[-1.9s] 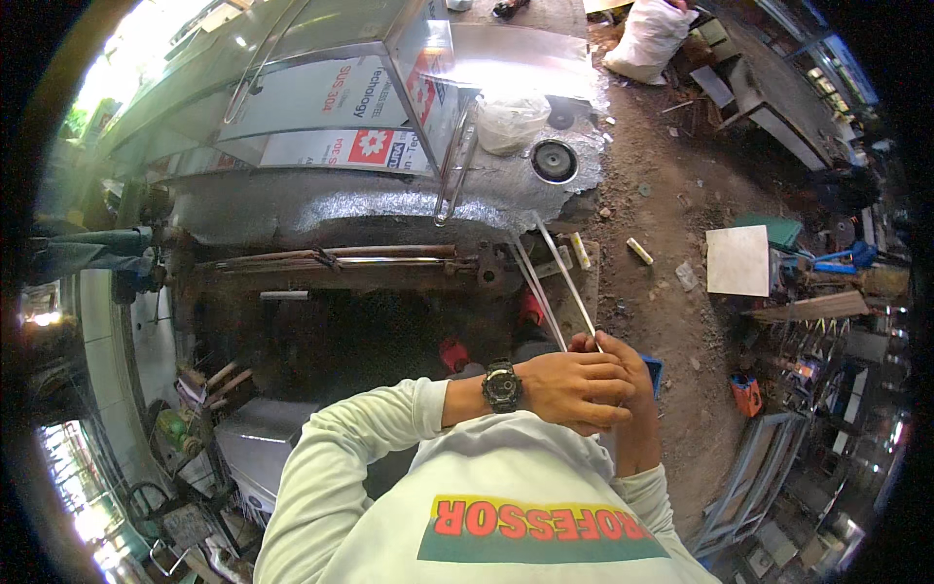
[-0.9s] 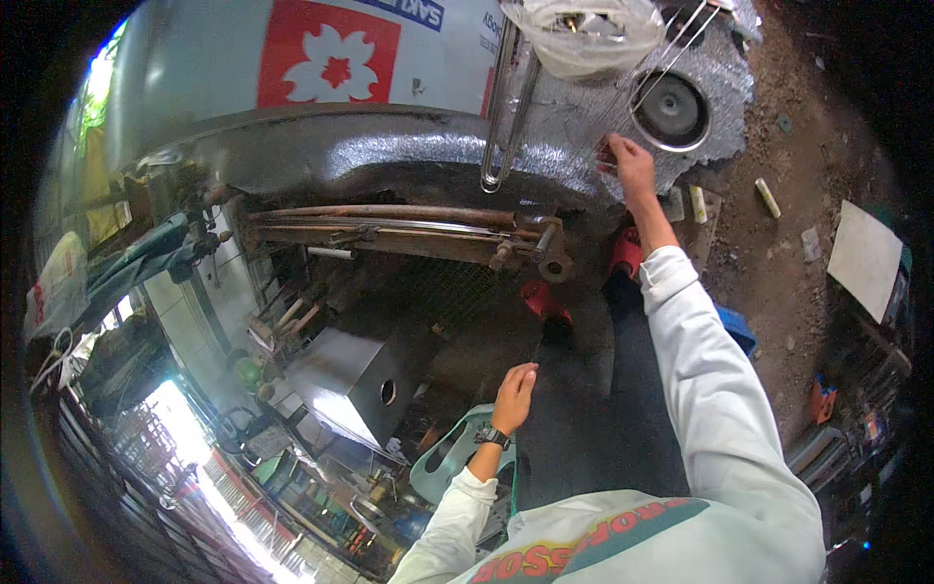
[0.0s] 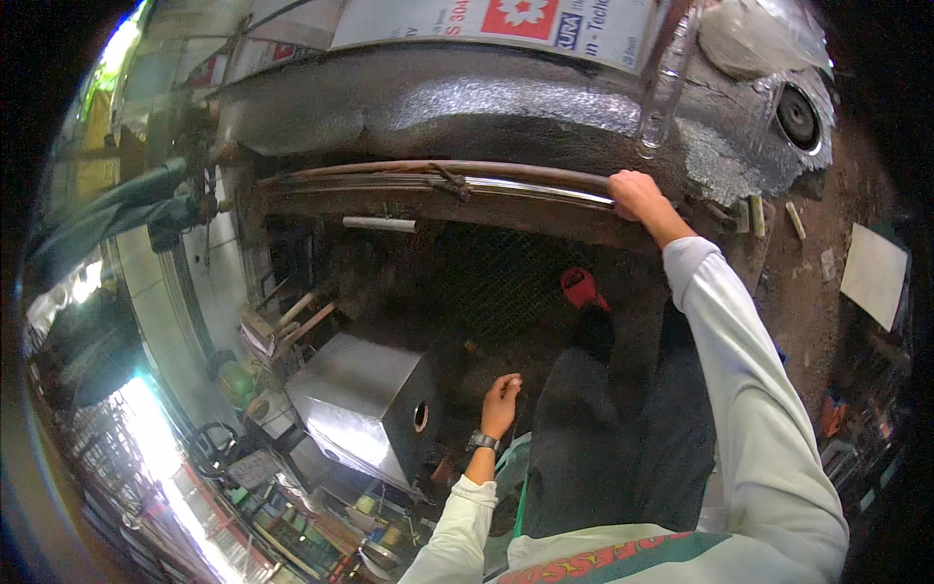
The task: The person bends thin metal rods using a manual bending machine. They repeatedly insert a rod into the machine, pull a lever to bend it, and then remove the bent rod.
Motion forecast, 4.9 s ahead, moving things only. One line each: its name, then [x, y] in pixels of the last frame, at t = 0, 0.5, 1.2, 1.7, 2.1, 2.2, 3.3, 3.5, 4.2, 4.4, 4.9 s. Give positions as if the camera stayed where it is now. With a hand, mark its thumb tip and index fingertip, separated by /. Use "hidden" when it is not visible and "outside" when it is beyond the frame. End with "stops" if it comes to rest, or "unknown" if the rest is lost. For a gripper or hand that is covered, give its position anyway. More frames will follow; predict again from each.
thin metal rod: hidden hidden [759, 277] [798, 348] [815, 312] [811, 307] [805, 279] [807, 285] [799, 279] [797, 276] [745, 246]
left hand: [516, 381]/[517, 375] [543, 353]/[542, 347] [699, 274]/[685, 265] [772, 351]/[762, 345] [784, 300]/[778, 296] [773, 293]/[767, 288] [770, 273]/[764, 268] [768, 277]/[768, 262] [718, 213]/[706, 212] [698, 206]/[686, 206] [583, 229]/[557, 220]
right hand: [623, 199]/[619, 197] [660, 205]/[651, 191] [853, 370]/[855, 357] [806, 376]/[805, 368] [841, 364]/[841, 365] [838, 352]/[838, 353] [839, 303]/[840, 305] [835, 314]/[836, 317] [799, 297]/[793, 290] [794, 294]/[790, 285] [728, 261]/[724, 249]

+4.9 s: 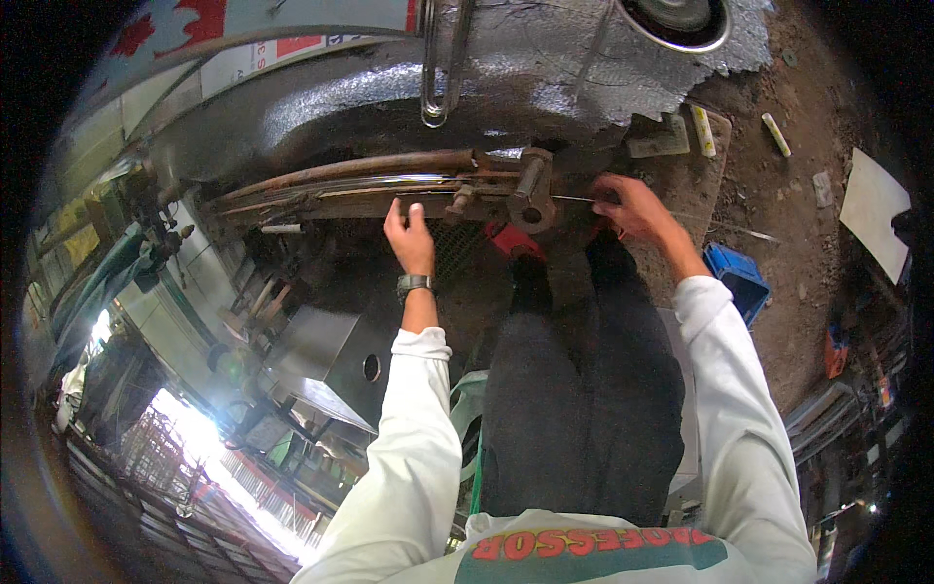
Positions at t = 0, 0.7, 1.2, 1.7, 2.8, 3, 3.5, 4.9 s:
thin metal rod: [581, 200] [566, 196] [465, 268] stops
bending machine lever: [531, 187] [531, 187] [508, 185] [548, 170] [520, 181] [495, 203] [552, 193] [528, 248]
left hand: [416, 205]/[398, 199] [444, 182]/[393, 182] [433, 179]/[379, 183] [431, 176]/[378, 148] [429, 180]/[401, 134] [423, 182]/[392, 136] [418, 176]/[390, 130] [423, 188]/[393, 140]
right hand: [602, 206]/[601, 190] [609, 196]/[610, 182] [470, 215]/[499, 190] [507, 177]/[530, 207] [468, 212]/[506, 208] [464, 186]/[507, 185] [571, 168]/[561, 200] [535, 279]/[522, 287]

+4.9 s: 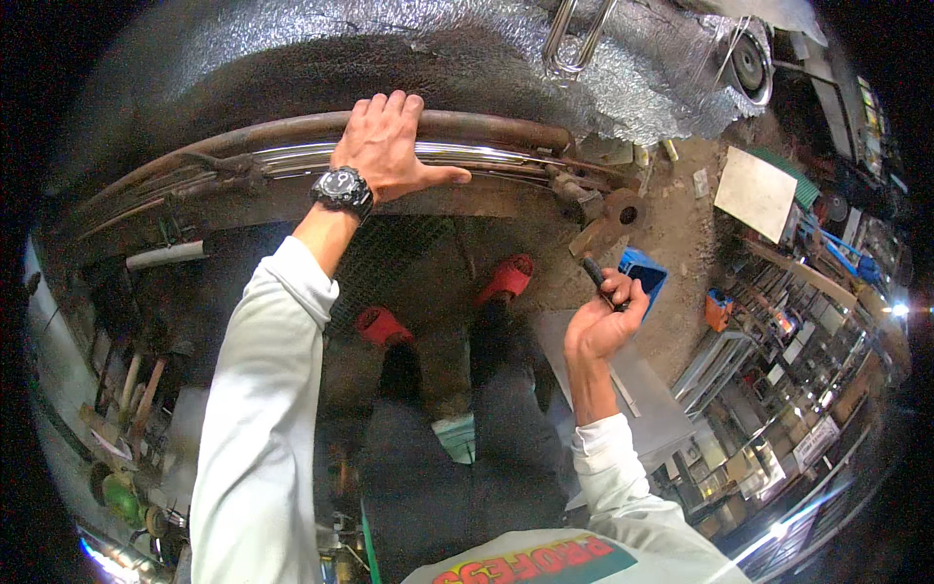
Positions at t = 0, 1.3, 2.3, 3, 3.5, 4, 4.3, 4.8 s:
thin metal rod: [711, 267] [711, 267] [517, 200] [560, 221] [677, 214] [690, 233] [705, 253] [698, 229]
bending machine lever: [595, 255] [664, 186] [678, 199] [636, 178] [623, 194] stops
left hand: [463, 175]/[412, 102] [448, 177]/[403, 105] [400, 195]/[408, 208] [381, 200]/[388, 211] [443, 192]/[441, 207] [504, 284]/[503, 300] [523, 308]/[521, 317] [502, 358]/[504, 361]
right hand: [642, 285]/[622, 297] [701, 150]/[658, 177] [575, 204]/[591, 182] [670, 199]/[668, 181] [648, 214]/[635, 213] [767, 260]/[761, 262] [794, 307]/[789, 310] [728, 354]/[720, 346]

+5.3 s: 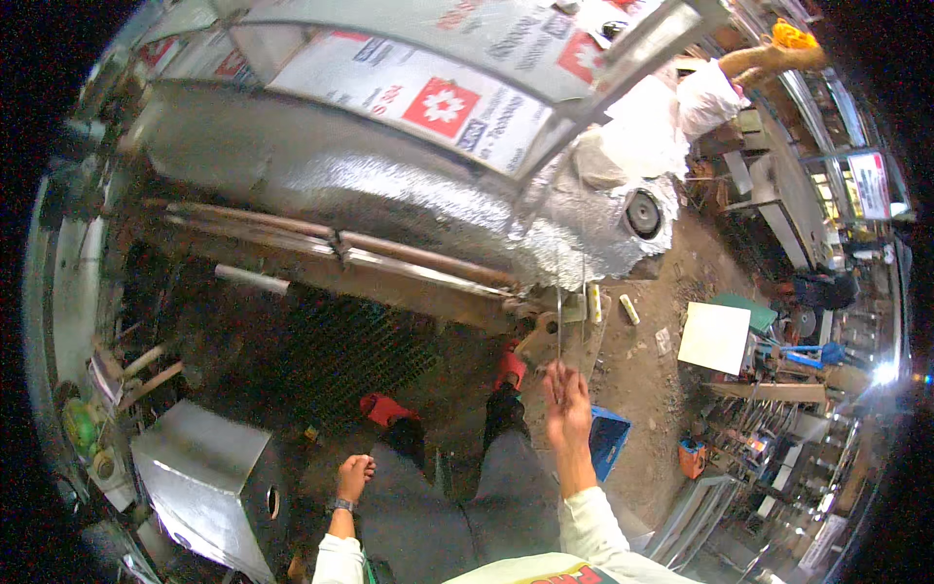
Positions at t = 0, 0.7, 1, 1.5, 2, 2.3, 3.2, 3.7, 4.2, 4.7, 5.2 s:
left hand: [366, 459]/[370, 462] [396, 474]/[395, 474] [388, 458]/[391, 457] [354, 470]/[355, 469] [374, 421]/[367, 423] [400, 413]/[392, 416] [314, 417]/[311, 429] [276, 422]/[273, 436] [265, 430]/[263, 447] [245, 441]/[243, 462] [262, 475]/[253, 488]
right hand: [578, 375]/[569, 365] [452, 346]/[454, 344] unknown

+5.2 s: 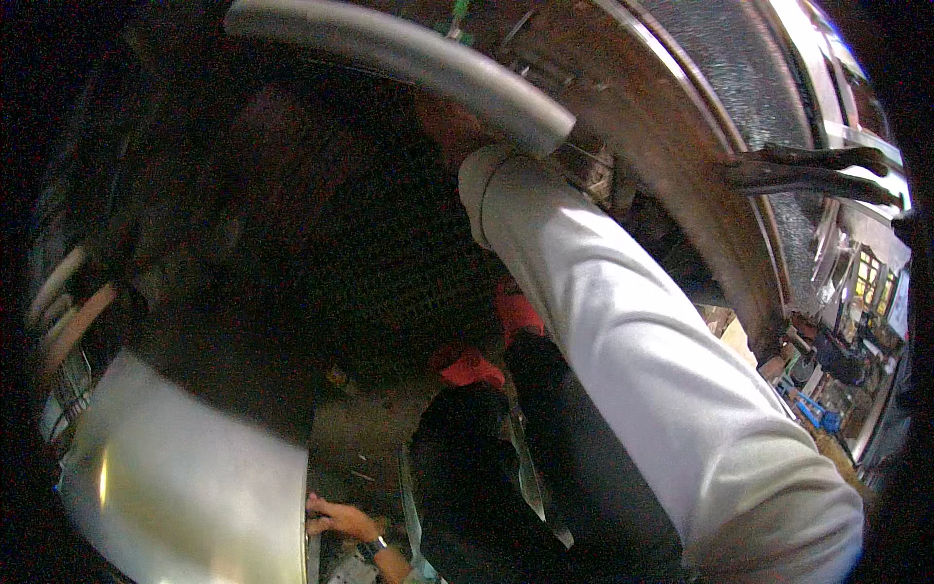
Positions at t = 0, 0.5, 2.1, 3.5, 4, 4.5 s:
left hand: [314, 502]/[299, 517] [316, 545]/[307, 557] unknown

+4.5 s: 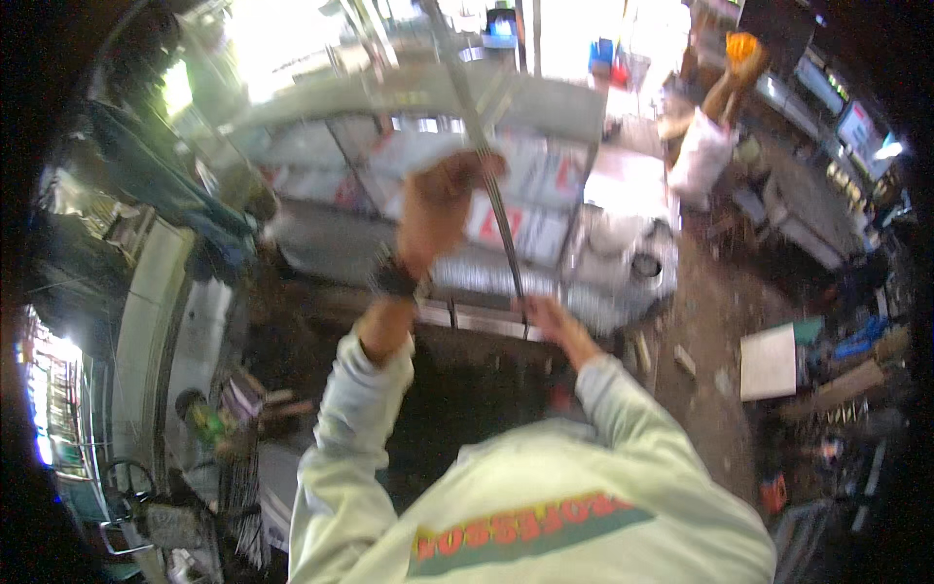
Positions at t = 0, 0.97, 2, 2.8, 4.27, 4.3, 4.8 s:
bundle of straight metal rods: [489, 182] [522, 327] [506, 355] [501, 346] [482, 341] stops
left hand: [470, 183]/[480, 168] [487, 309]/[484, 313] [489, 381]/[492, 382] [507, 343]/[503, 339] [640, 368]/[641, 365] [641, 368]/[642, 365] [622, 368]/[617, 357]
right hand: [521, 305]/[513, 300] [622, 336]/[623, 337] [487, 347]/[484, 344] [578, 351]/[577, 347] [698, 378]/[690, 372] [699, 378]/[692, 373] [695, 387]/[688, 384]

